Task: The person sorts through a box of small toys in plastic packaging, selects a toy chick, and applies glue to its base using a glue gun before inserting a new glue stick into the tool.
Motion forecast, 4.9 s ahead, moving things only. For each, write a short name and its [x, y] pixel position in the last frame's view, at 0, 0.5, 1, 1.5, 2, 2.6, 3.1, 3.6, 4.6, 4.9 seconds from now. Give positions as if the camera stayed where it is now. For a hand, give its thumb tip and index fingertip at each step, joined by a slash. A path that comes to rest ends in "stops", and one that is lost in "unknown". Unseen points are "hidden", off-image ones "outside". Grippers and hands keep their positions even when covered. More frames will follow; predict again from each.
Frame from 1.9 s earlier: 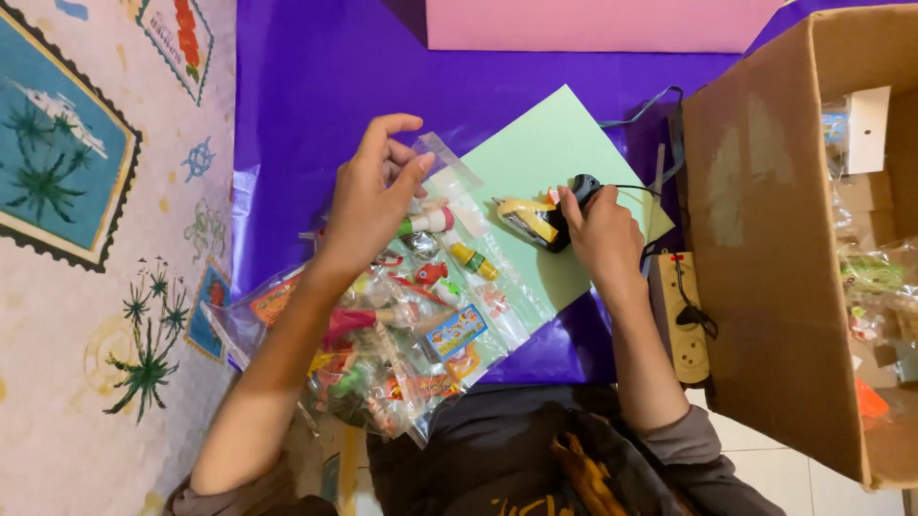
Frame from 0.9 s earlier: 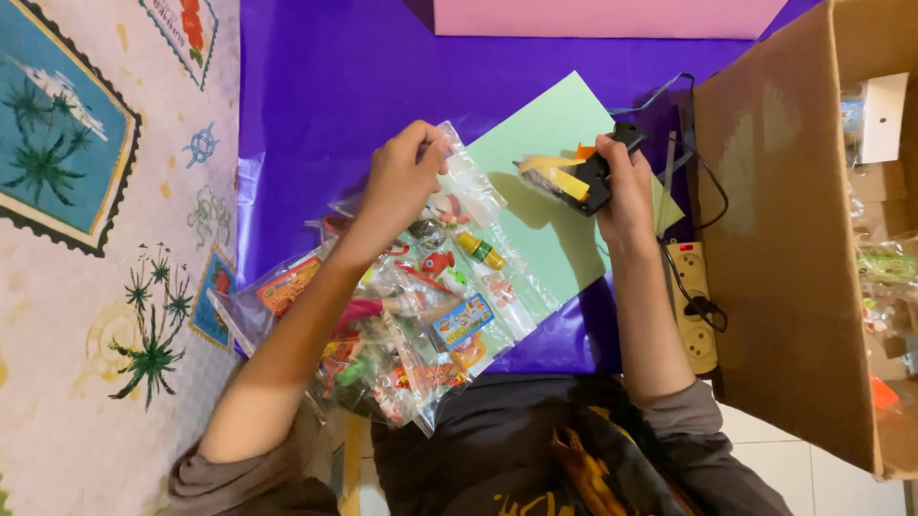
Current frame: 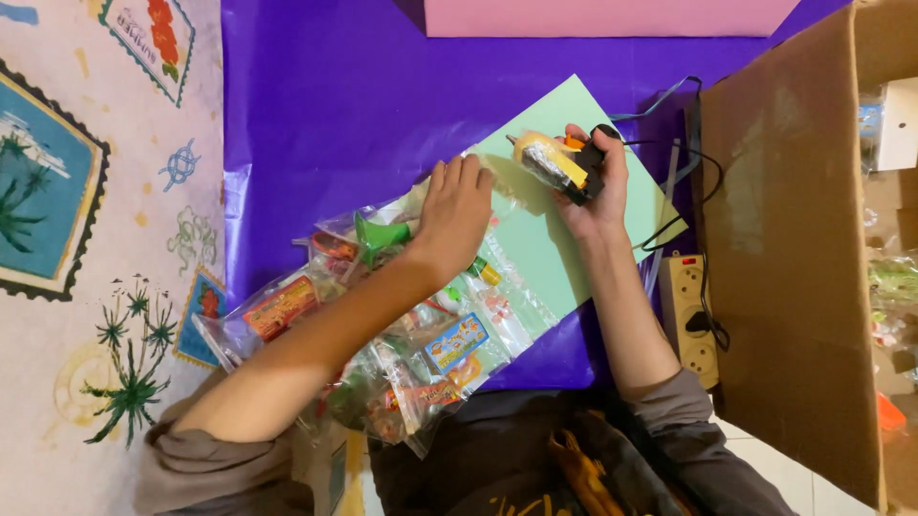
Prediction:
black and yellow hot glue gun: [565, 163] [559, 167] [561, 167] [549, 154] [535, 141] stops
left hand: [484, 207]/[483, 175] [470, 221]/[479, 175] [483, 220]/[494, 173] [477, 222]/[490, 173] stops
right hand: [596, 132]/[569, 131] [592, 131]/[566, 127] [592, 130]/[568, 127] [570, 115]/[554, 119] [547, 101]/[541, 115] [534, 101]/[536, 114] stops

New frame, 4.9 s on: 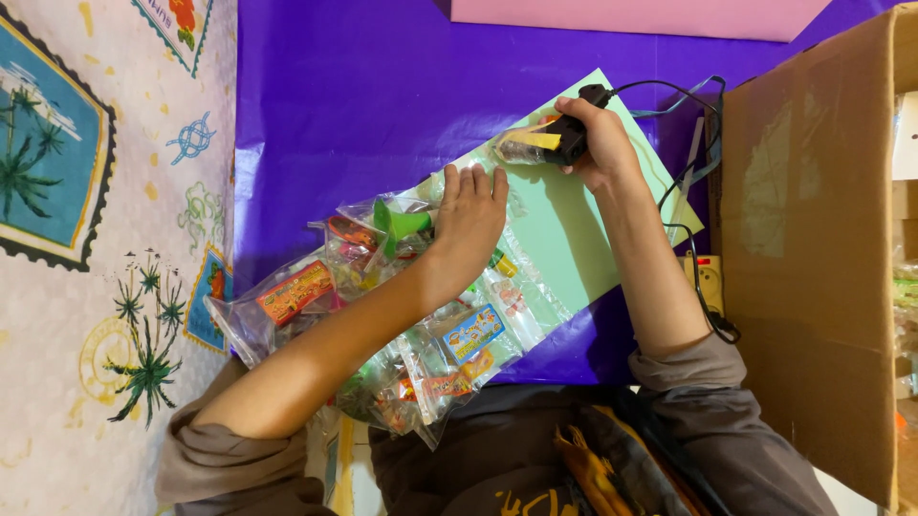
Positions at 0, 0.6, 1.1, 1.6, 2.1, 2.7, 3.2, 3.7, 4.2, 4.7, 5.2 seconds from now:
black and yellow hot glue gun: [551, 142] [551, 143] [553, 142] [552, 143] [553, 144] [572, 147] [575, 148] [574, 149] stops
left hand: [485, 217]/[497, 169] [486, 215]/[497, 169] [487, 214]/[496, 170] [484, 203]/[496, 170] [481, 203]/[496, 168] [488, 208]/[499, 161] [491, 208]/[493, 159] [489, 209]/[492, 158] [487, 209]/[495, 158] [511, 204]/[497, 159] [507, 199]/[495, 162]
right hand: [556, 100]/[555, 113] [560, 98]/[561, 111] [563, 97]/[565, 113] [563, 95]/[565, 110] [565, 95]/[568, 111] [591, 99]/[584, 111] [598, 99]/[588, 110] [601, 99]/[590, 110] stops

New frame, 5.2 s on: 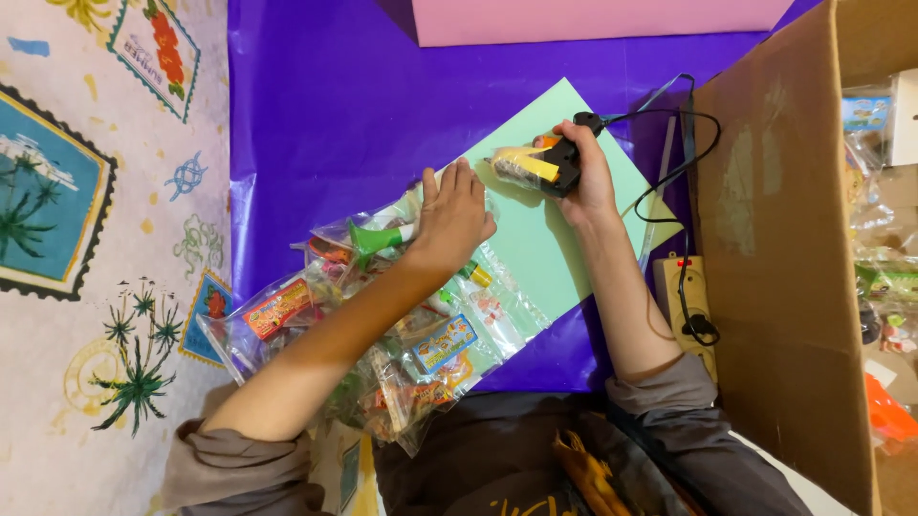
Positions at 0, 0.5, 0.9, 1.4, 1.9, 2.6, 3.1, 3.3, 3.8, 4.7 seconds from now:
black and yellow hot glue gun: [542, 168] [544, 165] [544, 167] [531, 169] [523, 164] stops
left hand: [488, 213]/[474, 178] [475, 192]/[470, 179] [458, 168]/[453, 176] [452, 151]/[446, 161] [455, 150]/[447, 165] [446, 128]/[443, 164] stops
right hand: [563, 117]/[556, 127] [564, 118]/[557, 127] [563, 120]/[555, 130] [540, 121]/[541, 131] [532, 118]/[536, 130] [535, 126]/[534, 137] stops

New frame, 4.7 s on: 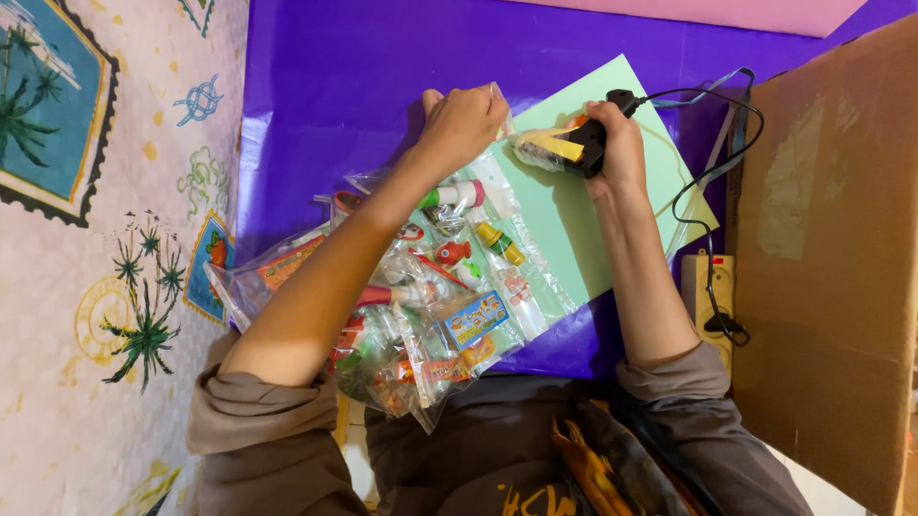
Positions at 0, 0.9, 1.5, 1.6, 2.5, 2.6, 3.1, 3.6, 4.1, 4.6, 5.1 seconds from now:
black and yellow hot glue gun: [568, 149] [573, 155] [613, 148] [618, 146] [668, 178] [670, 180] [669, 193] [646, 196] [631, 192] [609, 185] [592, 182]
left hand: [491, 98]/[485, 133] [491, 101]/[486, 131] [509, 122]/[502, 133] [511, 128]/[506, 133] [524, 190]/[506, 154] [524, 194]/[505, 155] [524, 193]/[505, 156] [527, 190]/[509, 158] [524, 171]/[507, 158] [517, 158]/[501, 155] [514, 159]/[503, 159]
right hand: [589, 107]/[586, 113] [591, 113]/[592, 117] [658, 118]/[621, 115] [660, 121]/[627, 114] [673, 138]/[655, 152] [673, 138]/[656, 155] [674, 142]/[657, 166] [667, 143]/[641, 168] [659, 141]/[624, 160] [634, 129]/[595, 150] [622, 123]/[584, 146]

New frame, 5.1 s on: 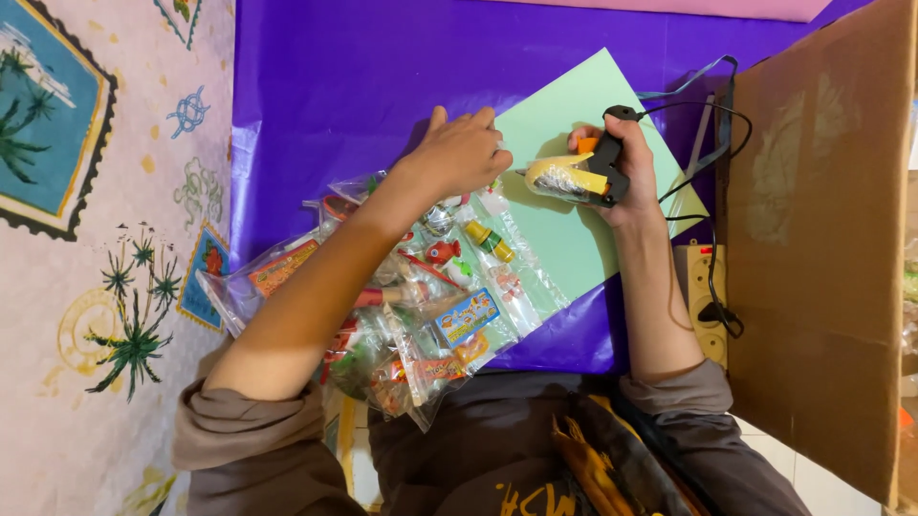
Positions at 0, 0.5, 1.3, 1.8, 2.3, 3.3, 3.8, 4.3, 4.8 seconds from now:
black and yellow hot glue gun: [581, 176] [577, 171] [565, 144] stops
left hand: [503, 156]/[494, 157] [504, 145]/[491, 157] [494, 129]/[480, 174] [495, 133]/[481, 172] [495, 133]/[484, 169] [494, 133]/[479, 170] stops
right hand: [607, 116]/[571, 141] [597, 108]/[572, 130] [581, 89]/[560, 118] [581, 91]/[561, 118] [584, 91]/[565, 118] stops

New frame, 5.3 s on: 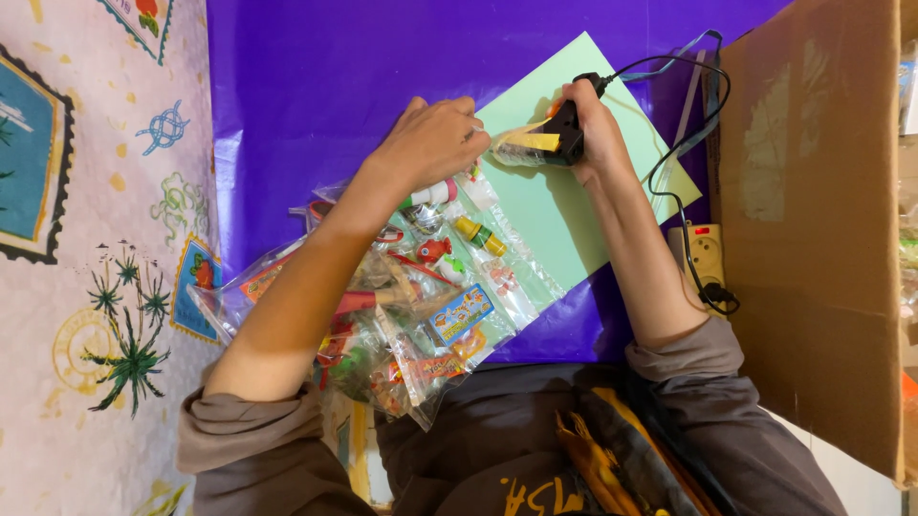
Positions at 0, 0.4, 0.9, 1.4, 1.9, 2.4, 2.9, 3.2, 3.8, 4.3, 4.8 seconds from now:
black and yellow hot glue gun: [548, 142] [558, 162] [629, 145] [642, 164] [606, 172] [621, 176] [617, 177] [614, 177] [621, 178] [624, 177] [627, 189]
left hand: [473, 132]/[455, 166] [488, 154]/[479, 149] [506, 182]/[489, 152] [520, 205]/[483, 148] [620, 220]/[618, 138] [655, 201]/[654, 167] [647, 193]/[652, 168] [640, 194]/[649, 172] [654, 200]/[652, 136] [635, 208]/[632, 159] [631, 214]/[637, 197]
right hand: [565, 89]/[552, 115] [570, 99]/[559, 130] [675, 85]/[628, 100] [668, 107]/[640, 125] [650, 113]/[616, 124] [640, 119]/[611, 132] [639, 121]/[613, 130] [637, 121]/[610, 131] [640, 115]/[610, 127] [629, 112]/[605, 127] [619, 120]/[596, 143]

